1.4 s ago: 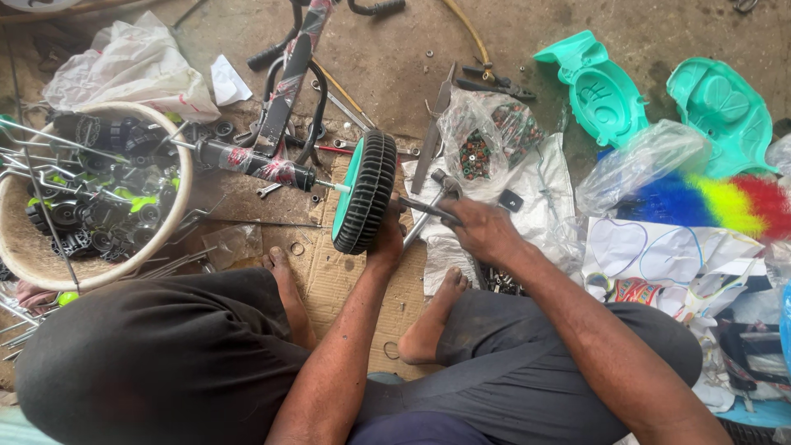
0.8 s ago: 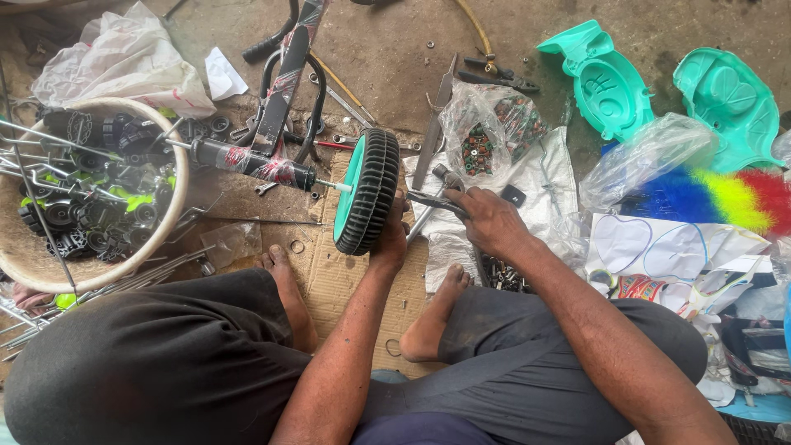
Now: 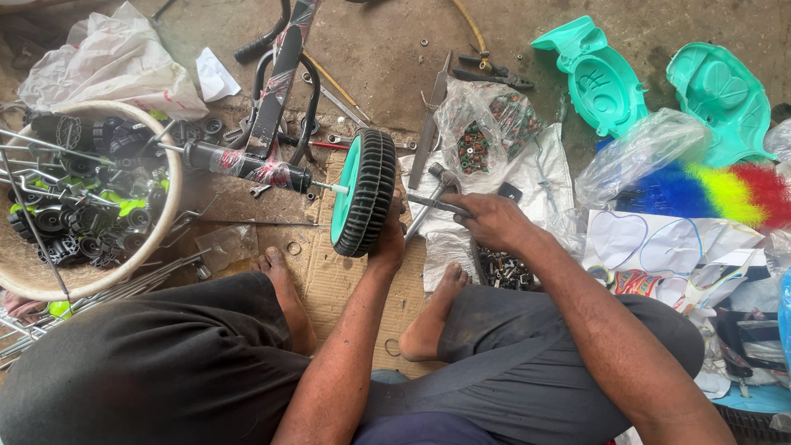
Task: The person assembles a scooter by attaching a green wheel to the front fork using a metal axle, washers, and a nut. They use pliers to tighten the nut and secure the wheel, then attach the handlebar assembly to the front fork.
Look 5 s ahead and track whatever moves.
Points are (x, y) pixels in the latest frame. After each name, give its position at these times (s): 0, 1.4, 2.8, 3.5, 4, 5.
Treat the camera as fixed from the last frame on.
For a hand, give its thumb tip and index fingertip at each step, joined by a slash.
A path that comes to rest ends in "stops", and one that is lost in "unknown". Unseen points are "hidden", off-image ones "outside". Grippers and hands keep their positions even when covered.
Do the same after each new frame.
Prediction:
left hand: (398, 194)/(400, 200) (399, 195)/(403, 204) (413, 205)/(403, 190) (410, 212)/(410, 196) (409, 212)/(404, 184) (407, 210)/(402, 191)
right hand: (458, 221)/(445, 198) (453, 221)/(440, 198) (456, 215)/(462, 199) (458, 216)/(453, 198) (459, 222)/(444, 200) (456, 231)/(446, 205)

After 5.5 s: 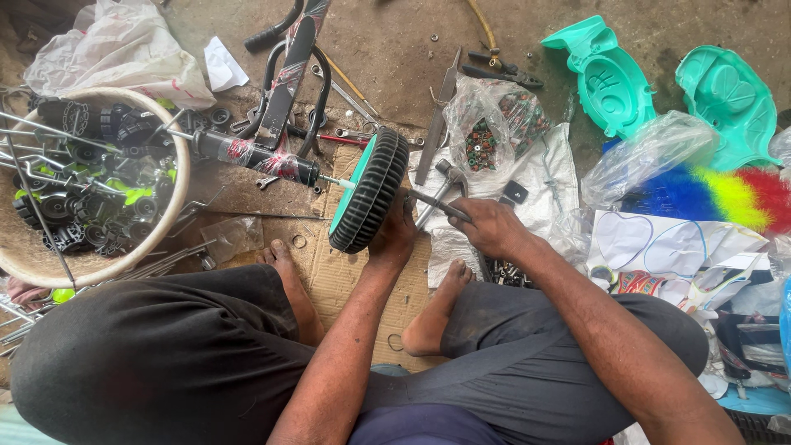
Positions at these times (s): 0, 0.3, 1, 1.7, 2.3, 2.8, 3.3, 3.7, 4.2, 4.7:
metal pliers: (442, 206) (444, 204) (443, 208) (445, 213) (474, 169) (450, 214) (444, 214) (455, 186) (429, 160) (429, 148)
left hand: (411, 200)/(407, 190) (415, 202)/(415, 193) (412, 201)/(413, 183) (419, 203)/(408, 185) (414, 198)/(413, 195) (410, 206)/(411, 204) (411, 206)/(413, 190) (414, 207)/(412, 208) (405, 206)/(402, 172) (409, 206)/(404, 184)
right hand: (453, 219)/(455, 209) (457, 224)/(448, 195) (459, 226)/(449, 197) (447, 230)/(461, 239) (468, 203)/(464, 193) (461, 235)/(456, 207) (453, 235)/(449, 213) (446, 218)/(446, 211) (410, 196)/(415, 185) (416, 184)/(418, 175)

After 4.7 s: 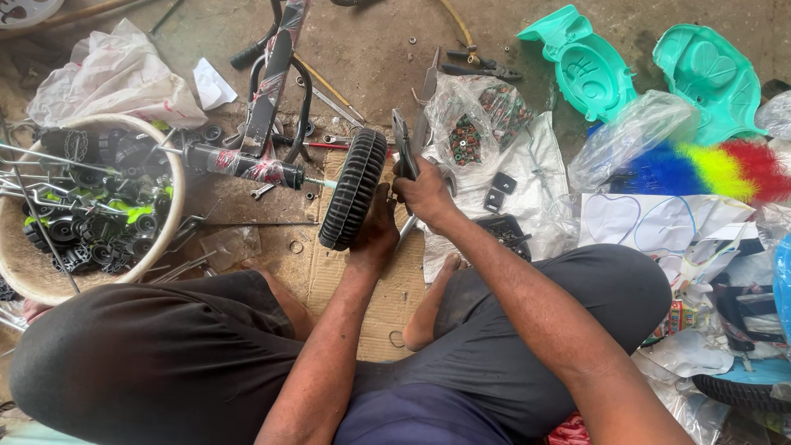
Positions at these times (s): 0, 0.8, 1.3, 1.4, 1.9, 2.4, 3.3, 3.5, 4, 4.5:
metal pliers: (405, 148) (430, 207) (422, 212) (422, 212) (422, 212) (424, 211) (421, 226) (424, 229) (424, 213) (420, 215)
right hand: (396, 183)/(398, 175) (439, 231)/(436, 215) (432, 236)/(425, 209) (432, 237)/(426, 212) (425, 230)/(426, 228) (442, 234)/(428, 202) (419, 227)/(413, 239) (420, 226)/(409, 243) (421, 231)/(425, 241) (417, 227)/(426, 244)

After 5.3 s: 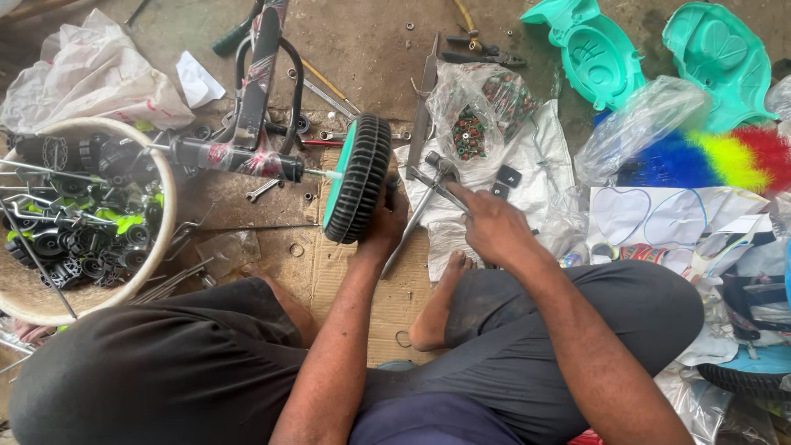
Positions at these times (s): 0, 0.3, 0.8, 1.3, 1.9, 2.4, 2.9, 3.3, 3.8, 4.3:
metal pliers: (442, 192) (444, 211) (434, 218) (442, 207) (432, 221) (435, 214) (437, 224) (431, 219) (438, 216) (438, 217)
green wheel with black tyre: (357, 179) (360, 176) (365, 179) (363, 178) (364, 178) (367, 179) (370, 178) stops
left hand: (398, 191)/(396, 178) (401, 189)/(399, 178) (402, 189)/(400, 182) (400, 188)/(405, 176) (407, 186)/(406, 177) (406, 185)/(407, 178) (409, 187)/(409, 176) stops
right hand: (470, 219)/(453, 184) (451, 228)/(447, 218) (444, 233)/(434, 234) (454, 217)/(451, 222) (444, 234)/(436, 236) (452, 224)/(447, 233) (447, 244)/(437, 234) (444, 231)/(433, 227) (454, 227)/(444, 233) (454, 227)/(447, 238)

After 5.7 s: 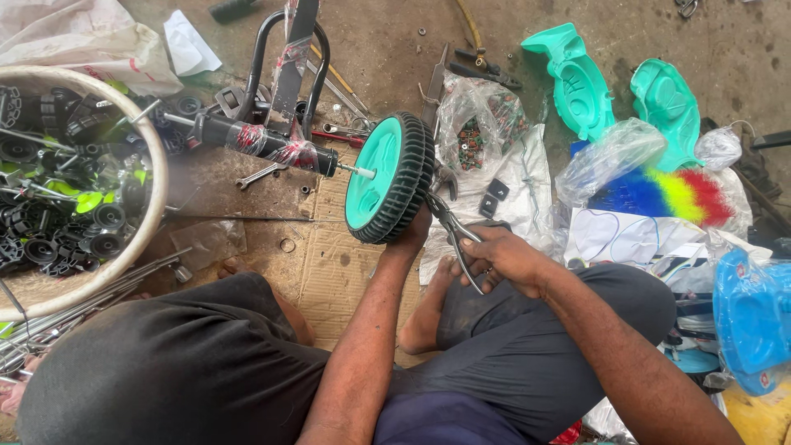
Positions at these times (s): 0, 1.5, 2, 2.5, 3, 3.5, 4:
metal pliers: (452, 230) (456, 159) (441, 151) (427, 237) (427, 228) (433, 224) (432, 221)
green wheel with black tyre: (389, 178) (374, 173) stops
left hand: (423, 190)/(426, 187) (412, 190)/(406, 176) (401, 186)/(399, 177) (410, 183)/(399, 173) (407, 180)/(400, 174) (408, 181)/(401, 173) (414, 178)/(406, 173)
right hand: (465, 241)/(453, 245) (428, 190)/(432, 175) (429, 181)/(432, 172) (435, 269)/(425, 255) (434, 252)/(432, 225) (444, 243)/(437, 212) (433, 241)/(443, 237)

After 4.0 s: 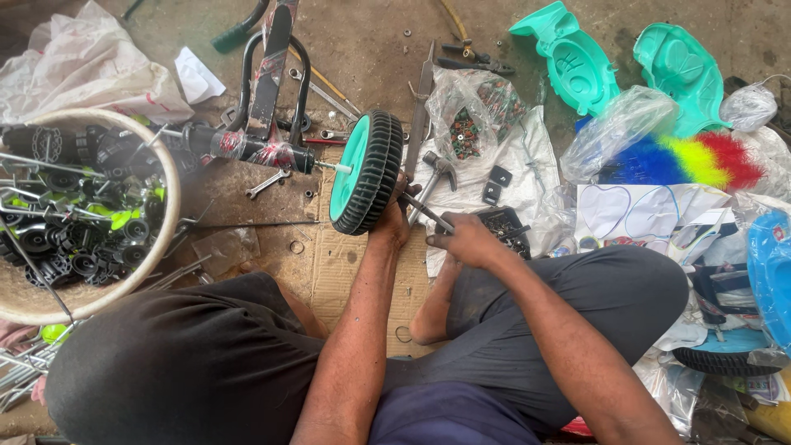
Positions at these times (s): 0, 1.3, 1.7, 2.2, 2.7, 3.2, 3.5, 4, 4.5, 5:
metal pliers: (430, 215) (444, 199) (442, 192) (452, 189) (447, 187) (440, 192) (439, 190) (438, 190) (448, 184) (448, 181)
left hand: (405, 174)/(399, 170) (406, 174)/(407, 187) (398, 177)/(405, 196) (407, 186)/(411, 196) (401, 185)/(406, 191) (401, 187)/(409, 192) (398, 186)/(407, 192) (400, 187)/(402, 196) (403, 188)/(409, 192) (402, 185)/(409, 189)
right hand: (431, 235)/(443, 230) (469, 211)/(468, 201) (480, 206)/(475, 199) (455, 210)/(468, 202) (458, 208)/(445, 177) (454, 210)/(440, 181) (461, 207)/(438, 178) (465, 197)/(449, 175) (455, 202)/(461, 201) (455, 204)/(451, 174)

